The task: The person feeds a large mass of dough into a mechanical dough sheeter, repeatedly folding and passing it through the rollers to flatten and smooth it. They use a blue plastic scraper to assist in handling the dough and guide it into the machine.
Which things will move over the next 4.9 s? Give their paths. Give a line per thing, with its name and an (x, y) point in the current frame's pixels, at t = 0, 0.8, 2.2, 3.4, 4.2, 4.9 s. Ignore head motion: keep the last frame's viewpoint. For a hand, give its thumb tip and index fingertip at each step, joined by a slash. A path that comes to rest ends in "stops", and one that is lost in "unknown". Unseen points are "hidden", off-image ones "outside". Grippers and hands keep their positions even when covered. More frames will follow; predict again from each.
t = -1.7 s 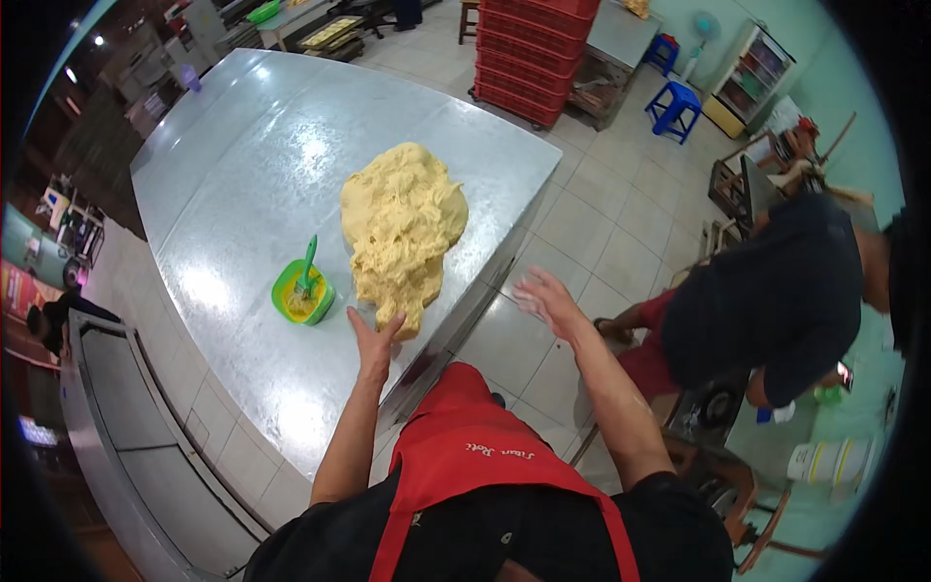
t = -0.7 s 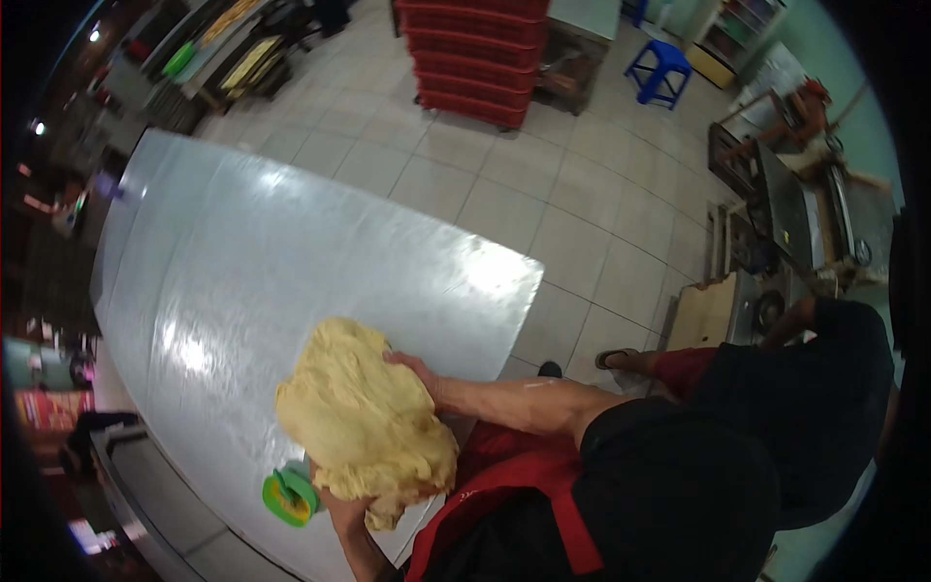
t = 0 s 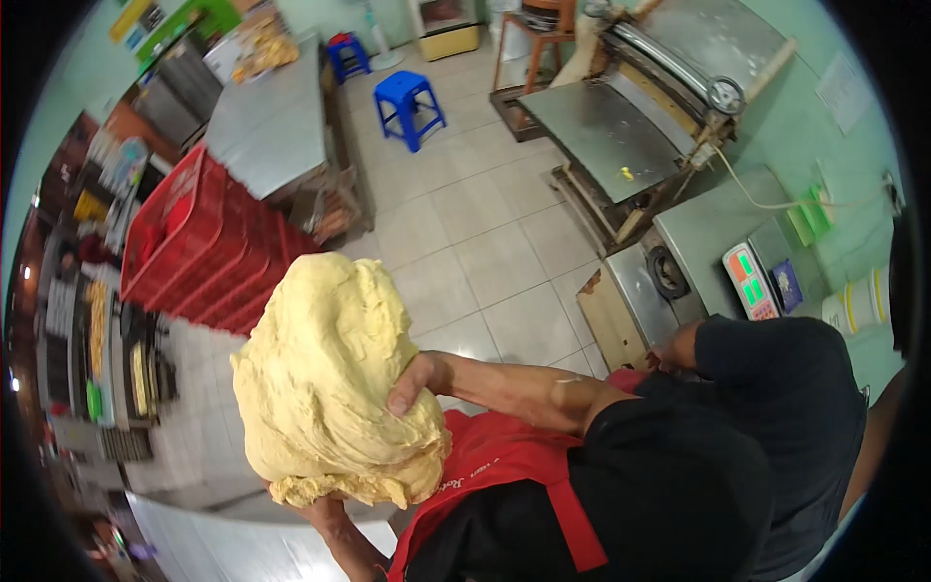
large yellow dough mass: (337, 381) (620, 76) (613, 121) (603, 118) (607, 117) (621, 120)
blue plastic scraper: hidden (780, 381) (780, 381) (764, 410) (640, 106) (598, 84)
digital weighing scale: (765, 276) (765, 276) (781, 278) (782, 268) stops
left hand: (315, 466)/(264, 454) (586, 58)/(598, 41) (583, 117)/(595, 92) (571, 105)/(579, 81) (577, 100)/(593, 97) (546, 88)/(551, 63)
right hand: (394, 414)/(324, 379) (612, 132)/(616, 134) (743, 285)/(742, 319) (757, 406)/(769, 428) (638, 113)/(645, 122) (602, 88)/(606, 92)

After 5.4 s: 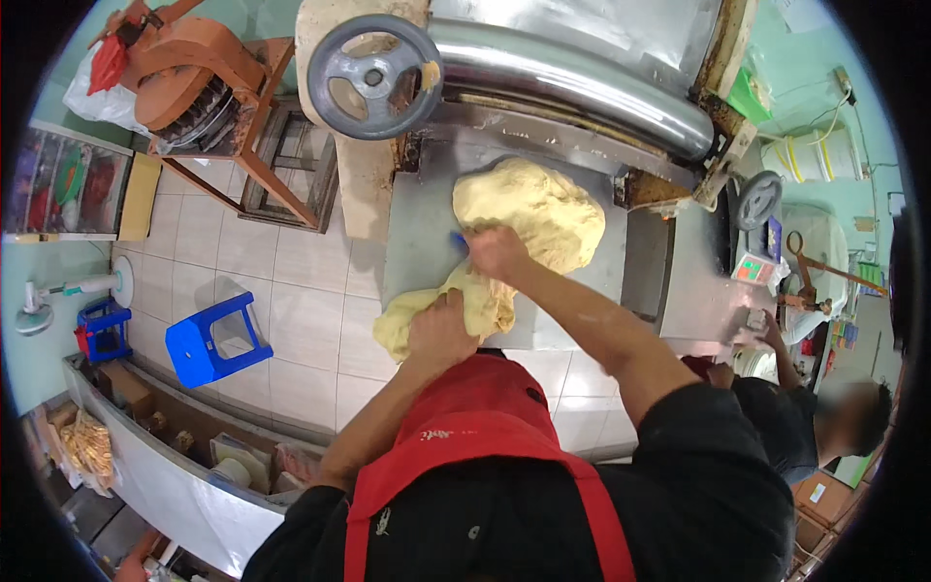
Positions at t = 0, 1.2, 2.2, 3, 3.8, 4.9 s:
smaller lumpy yellow dough piece: (436, 311) (516, 344) (697, 287) (693, 275) (701, 287) (705, 277)
blue plastic scraper: (460, 240) (554, 330) (718, 338) (727, 319) (727, 319) (743, 306)
left hand: (474, 333)/(455, 305) (497, 374)/(505, 311) (678, 314)/(716, 286) (545, 271)/(557, 209) (456, 319)/(441, 281) (686, 285)/(701, 233)
right hand: (471, 247)/(469, 238) (539, 325)/(534, 316) (720, 335)/(717, 334) (691, 284)/(712, 266) (661, 198)/(644, 203) (740, 306)/(742, 312)

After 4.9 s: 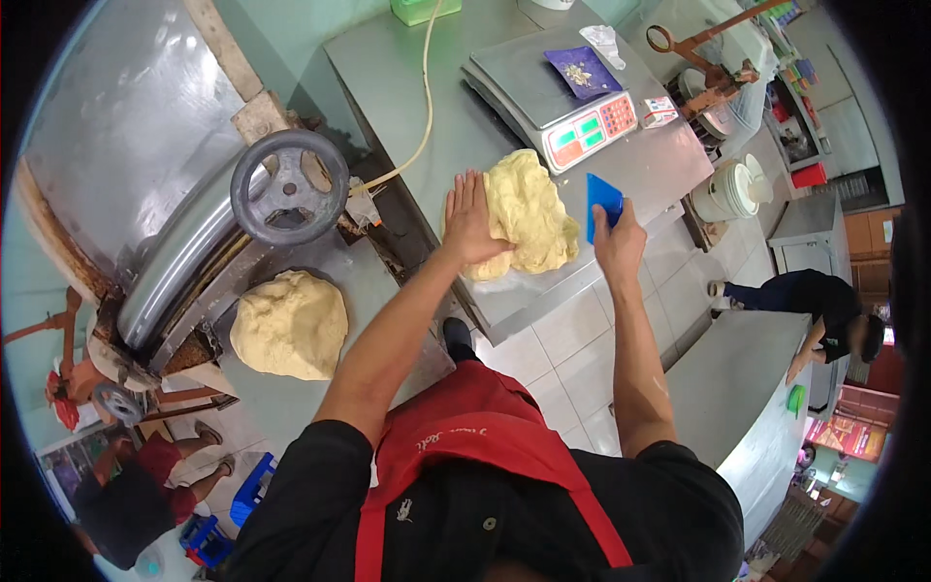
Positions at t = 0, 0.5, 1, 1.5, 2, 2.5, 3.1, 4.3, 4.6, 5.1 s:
large yellow dough mass: (289, 324) (289, 324) (292, 318) (307, 309) (325, 305) (320, 324) (278, 366) (167, 182) (167, 182) (253, 313)
smaller lumpy yellow dough piece: (521, 215) (501, 228) stops
blue plastic scraper: (602, 205) (465, 283) (525, 207) (522, 220) stops
left hand: (507, 242)/(475, 175) (479, 296)/(469, 289) (280, 352)/(256, 327) (280, 349)/(247, 358) (297, 326)/(278, 340) (278, 341)/(269, 338) (225, 475)/(188, 415) (208, 302)/(214, 290) (248, 295)/(252, 287) (270, 356)/(280, 343)
right hand: (596, 209)/(609, 211) (486, 292)/(487, 282) (536, 232)/(543, 207) (388, 216)/(390, 230) (405, 195)/(416, 215) (328, 269)/(331, 281) (301, 404)/(285, 337) (317, 217)/(318, 203) (317, 235)/(314, 224) (314, 318)/(315, 305)

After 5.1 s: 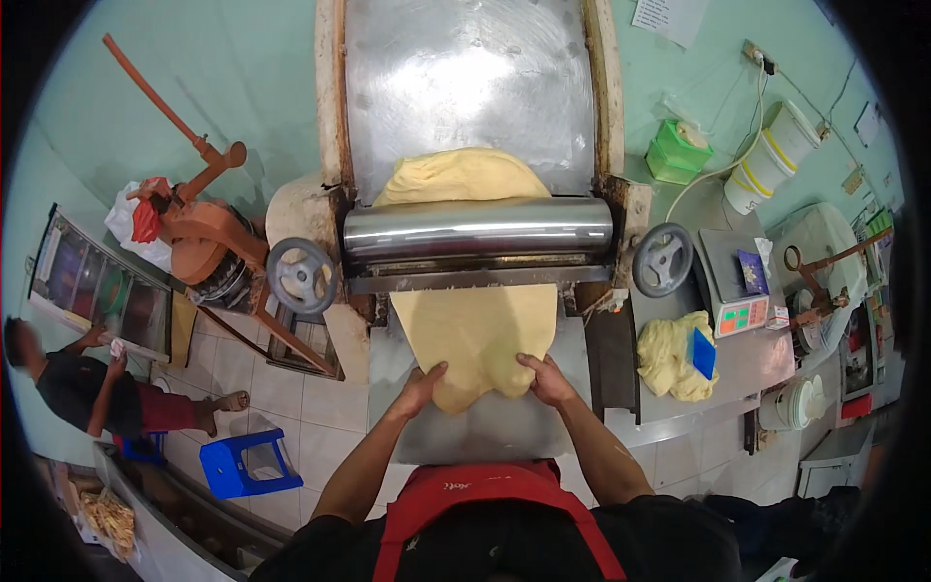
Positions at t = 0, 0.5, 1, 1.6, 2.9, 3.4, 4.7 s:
large yellow dough mass: (473, 320) (463, 233) (480, 232) (466, 255) (454, 246) (436, 253) (458, 246)
left hand: (445, 364)/(448, 360) (360, 223)/(411, 231) (423, 319)/(395, 292) (431, 320)/(422, 309) (461, 374)/(450, 341) (420, 312)/(410, 303) (483, 174)/(467, 149)
right hand: (519, 356)/(513, 347) (579, 231)/(531, 217) (545, 340)/(539, 342) (506, 312)/(500, 304) (516, 370)/(510, 382) (523, 312)/(524, 299) (497, 387)/(489, 385)

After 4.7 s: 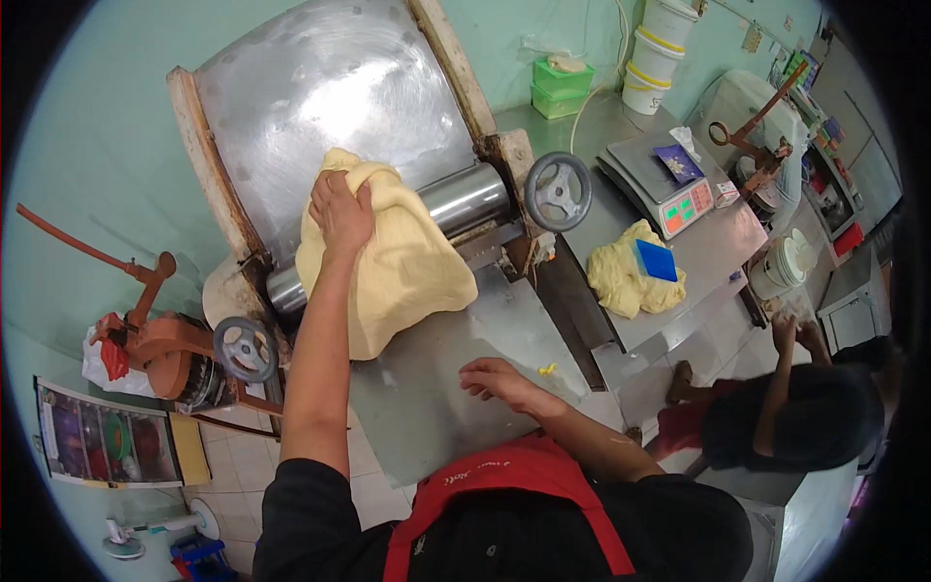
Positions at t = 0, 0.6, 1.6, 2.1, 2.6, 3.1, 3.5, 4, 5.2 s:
large yellow dough mass: (381, 262) (377, 256) (395, 270) (388, 233) (387, 247) (377, 257) (384, 300) (429, 339) (393, 241)
left hand: (366, 189)/(344, 173) (411, 378)/(372, 367) (403, 330)/(399, 318) (384, 221)/(346, 189) (391, 232)/(377, 195) (348, 326)/(353, 327) (360, 311)/(365, 305) (437, 387)/(421, 375) (368, 182)/(337, 174)
right hand: (465, 374)/(460, 375) (495, 327)/(494, 328) (448, 330)/(431, 339) (415, 329)/(403, 334) (505, 393)/(501, 399) (471, 306)/(497, 294) (437, 280)/(456, 257) (464, 367)/(451, 355) (488, 391)/(485, 390)

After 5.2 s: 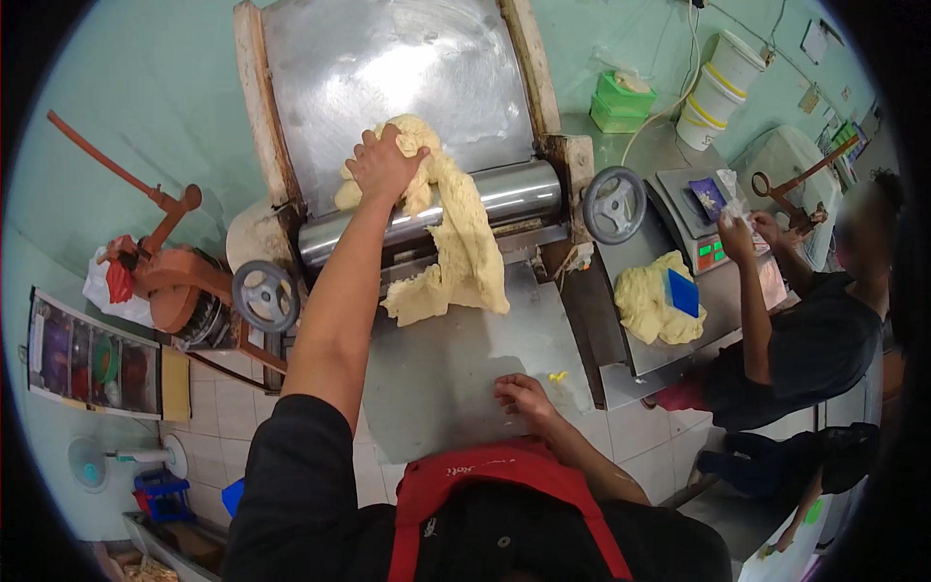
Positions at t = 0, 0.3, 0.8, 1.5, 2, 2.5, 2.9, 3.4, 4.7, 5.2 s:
large yellow dough mass: (436, 218) (439, 207) (439, 207) (448, 254) (415, 206) (419, 200) (417, 218) (443, 316) (429, 196) (431, 198)
left hand: (426, 154)/(396, 139) (432, 275)/(408, 242) (396, 280)/(416, 277) (373, 300)/(368, 265) (443, 141)/(412, 131) (457, 220)/(430, 182) (404, 316)/(371, 304) (417, 312)/(412, 306) (449, 145)/(422, 123) (417, 327)/(393, 306)
right hand: (498, 387)/(494, 385) (504, 367)/(501, 367) (499, 259)/(489, 262) (495, 255)/(470, 246) (471, 367)/(460, 372) (492, 369)/(489, 373) (536, 270)/(525, 278) (464, 310)/(457, 303) (489, 377)/(483, 373) (518, 341)/(514, 339)

